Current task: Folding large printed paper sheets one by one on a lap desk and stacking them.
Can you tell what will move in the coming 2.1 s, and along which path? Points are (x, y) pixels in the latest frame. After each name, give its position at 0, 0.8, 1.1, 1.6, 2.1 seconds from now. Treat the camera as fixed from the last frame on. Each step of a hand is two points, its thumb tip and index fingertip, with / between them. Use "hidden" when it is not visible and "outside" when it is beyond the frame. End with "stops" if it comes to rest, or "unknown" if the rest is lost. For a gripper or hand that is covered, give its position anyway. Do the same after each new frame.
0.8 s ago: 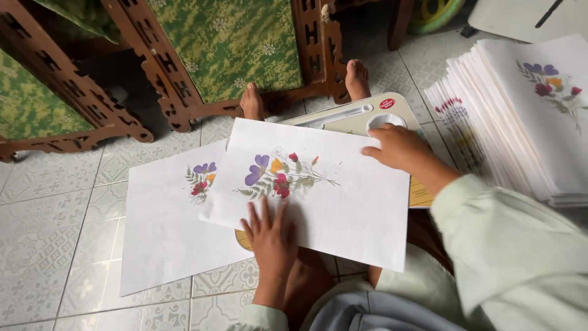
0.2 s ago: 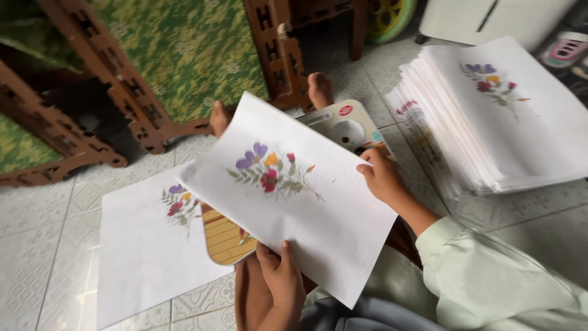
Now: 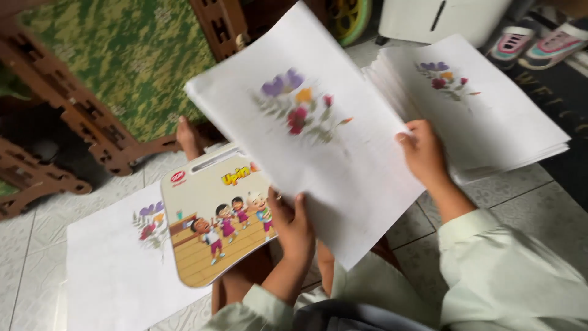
folded white paper sheet with flower print: (312, 133) (486, 90) (481, 99) (476, 106) (469, 118)
left hand: (302, 199)/(273, 186) (443, 147)/(421, 112) (435, 150)/(430, 119) (430, 152)/(426, 124) (425, 155)/(426, 128)
right hand: (400, 137)/(409, 128) (570, 115)/(584, 110) (558, 108)/(568, 104) (548, 114)/(556, 111) (529, 117)/(540, 113)

